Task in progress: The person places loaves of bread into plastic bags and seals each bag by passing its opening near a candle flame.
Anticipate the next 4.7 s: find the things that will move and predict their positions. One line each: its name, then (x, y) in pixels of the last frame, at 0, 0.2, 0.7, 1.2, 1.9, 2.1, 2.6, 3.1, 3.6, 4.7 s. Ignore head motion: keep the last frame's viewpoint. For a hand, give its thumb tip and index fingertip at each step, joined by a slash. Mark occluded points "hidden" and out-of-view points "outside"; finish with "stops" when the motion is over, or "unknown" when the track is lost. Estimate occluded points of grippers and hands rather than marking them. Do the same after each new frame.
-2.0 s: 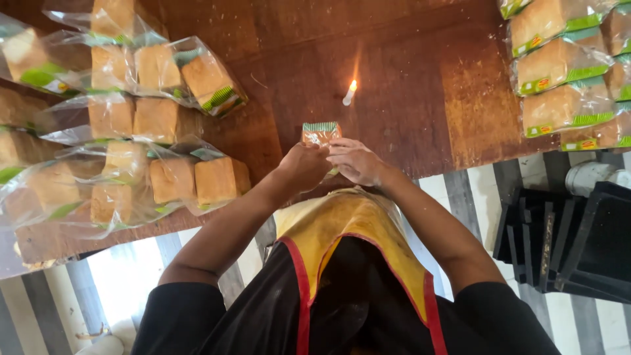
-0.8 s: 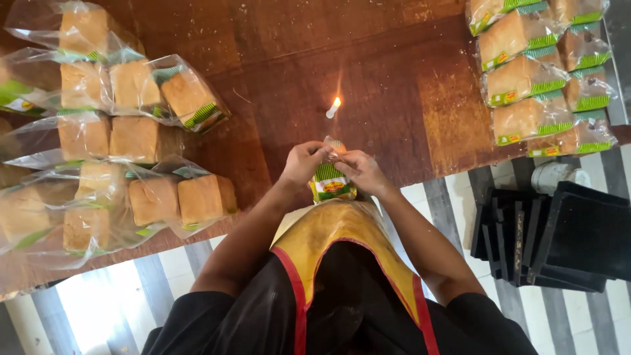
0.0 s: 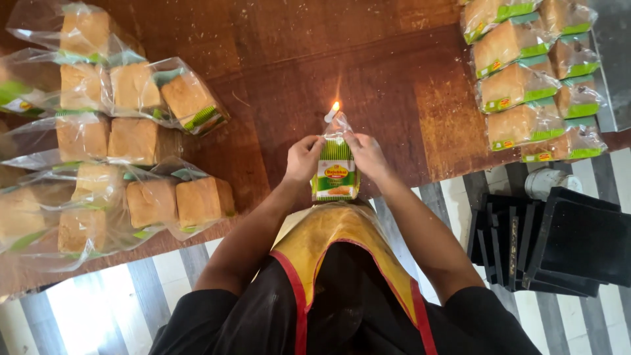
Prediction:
bread loaf in green-striped plastic bag: (335, 170) (338, 162) (336, 158) (336, 157) (334, 169) (332, 159) (336, 168) (329, 169) (337, 174) outside
left hand: (323, 140)/(325, 143) (324, 129)/(325, 132) (322, 123)/(324, 127) (323, 123)/(324, 126) (321, 146)/(320, 150) (325, 170)/(320, 174) (340, 157)/(312, 133) (309, 160)/(300, 150) (303, 178)/(301, 171) (367, 188)/(362, 183)
right hand: (347, 132)/(345, 140) (346, 121)/(345, 132) (343, 114)/(340, 126) (346, 116)/(341, 127) (346, 137)/(345, 138) (347, 160)/(347, 159) (343, 169)/(351, 178) (342, 172)/(357, 169) (361, 162)/(358, 160) (466, 10)/(462, 9)

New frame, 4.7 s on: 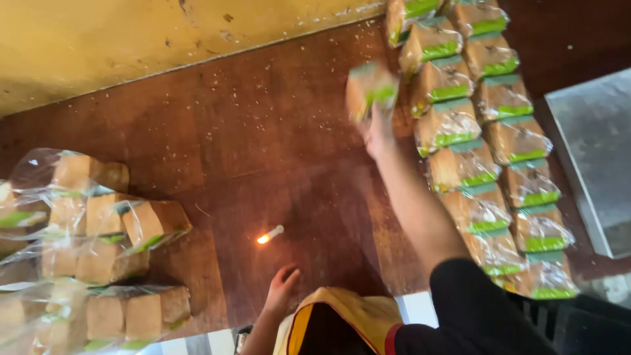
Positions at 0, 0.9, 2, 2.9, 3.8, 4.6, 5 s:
bread loaf in green-striped plastic bag: (372, 92) (284, 26) stops
bread loaf in green-striped plastic bag: (156, 224) (87, 221) (162, 289) (168, 283) (165, 276) (186, 290) (211, 269)
left hand: (298, 272)/(299, 264) (91, 238)/(94, 239) (123, 295)/(123, 295) (179, 326)/(184, 319) (169, 321)/(178, 306) (183, 280)/(184, 258) (206, 236)/(214, 236)
right hand: (377, 102)/(381, 97) (314, 235)/(312, 228) (192, 275)/(195, 271) (184, 267)/(181, 261) (202, 284)/(198, 279) (204, 260)/(215, 261) (231, 234)/(241, 237)

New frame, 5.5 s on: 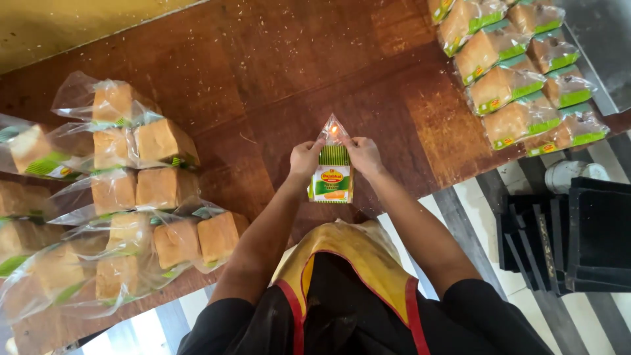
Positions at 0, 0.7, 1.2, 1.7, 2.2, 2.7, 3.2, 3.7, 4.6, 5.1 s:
bread loaf in green-striped plastic bag: (332, 174) (331, 179) (332, 185) (337, 178) (336, 184) (399, 115) outside outside hidden hidden
bread loaf in green-striped plastic bag: (222, 236) (222, 236) (222, 236) (222, 236) (222, 236) (222, 236) (222, 236) (207, 230) (290, 206) (284, 198)
left hand: (323, 139)/(324, 147) (322, 149)/(324, 156) (321, 159)/(321, 165) (335, 173)/(314, 158) (318, 174)/(334, 173) (337, 185)/(339, 186) (293, 236)/(283, 238) (204, 237)/(199, 237) (282, 209)/(277, 191) (239, 202)/(236, 203)
right hand: (343, 136)/(346, 146) (343, 146)/(347, 154) (343, 157)/(348, 163) (341, 179)/(348, 185) (362, 196)/(359, 191) (410, 113)/(399, 118) (370, 124)/(367, 124) (348, 175)/(344, 172) (302, 213)/(306, 199) (310, 182)/(307, 177)

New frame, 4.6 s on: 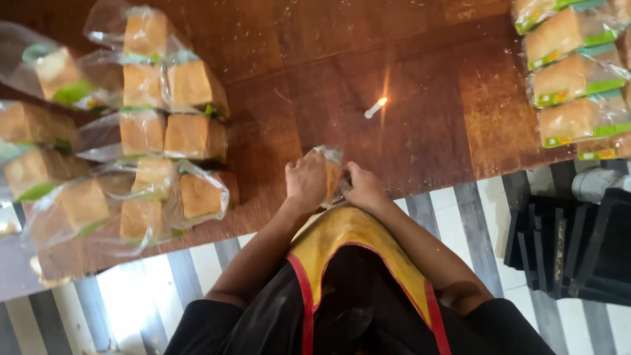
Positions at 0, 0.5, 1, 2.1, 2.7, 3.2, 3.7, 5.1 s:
bread loaf in green-striped plastic bag: (326, 175) (328, 164) (341, 167) (336, 162) (340, 166) (368, 161) (375, 149) (374, 153)
left hand: (320, 176)/(317, 157) (279, 161)/(276, 163) (322, 168)/(340, 153) (322, 199)/(338, 182) (324, 147)/(322, 138) (358, 133)/(357, 135) (362, 115)/(358, 124) (358, 156)/(348, 152)
right hand: (339, 183)/(345, 170) (358, 151)/(355, 146) (366, 154)/(360, 149) (330, 179)/(324, 170) (338, 166)/(338, 166) (382, 130)/(380, 137) (387, 118)/(386, 128) (370, 158)/(376, 160)

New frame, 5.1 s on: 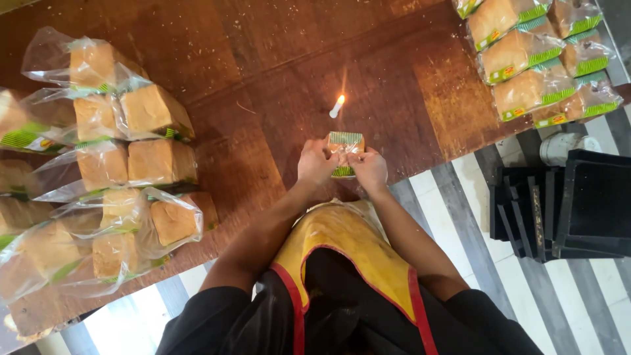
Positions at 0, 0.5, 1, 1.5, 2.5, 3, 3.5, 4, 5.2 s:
bread loaf in green-striped plastic bag: (345, 154) (339, 159) (375, 147) outside outside stops
bread loaf in green-striped plastic bag: (181, 219) (181, 219) (181, 219) (181, 219) (143, 246) (257, 203) (275, 192) (286, 196) (278, 186)
left hand: (336, 155)/(326, 153) (330, 141)/(313, 132) (345, 163)/(351, 157) (307, 198)/(308, 195) (182, 241)/(180, 239) (255, 205)/(230, 192) (230, 202)/(231, 202) (286, 206)/(296, 171) (293, 225)/(289, 199)
right hand: (348, 154)/(355, 156) (348, 160)/(350, 166) (380, 158)/(361, 164) (434, 20)/(433, 21) (331, 155)/(327, 149) (294, 190)/(286, 161) (307, 178)/(303, 172) (314, 179)/(311, 173) (291, 199)/(280, 188)

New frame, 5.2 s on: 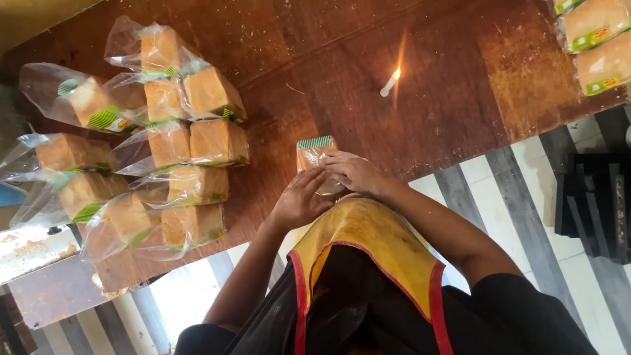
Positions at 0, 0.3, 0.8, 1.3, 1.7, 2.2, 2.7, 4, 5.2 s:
bread loaf in green-striped plastic bag: (317, 161) (313, 154) (343, 172) (371, 146) (370, 142) (369, 138) (369, 133) (364, 152) outside
left hand: (331, 200)/(328, 174) (315, 169)/(316, 166) (333, 149)/(330, 138) (364, 108)/(364, 115) (362, 103)/(363, 113) (362, 101)/(363, 110) (360, 95)/(359, 103) (365, 141)/(350, 111) (351, 157)/(345, 155)
right hand: (331, 175)/(321, 165) (329, 176)/(318, 172) (355, 139)/(359, 146) (390, 103)/(394, 117) (389, 99)/(393, 113) (389, 98)/(394, 109) (386, 91)/(392, 103) (372, 152)/(378, 164) (497, 19)/(495, 17)

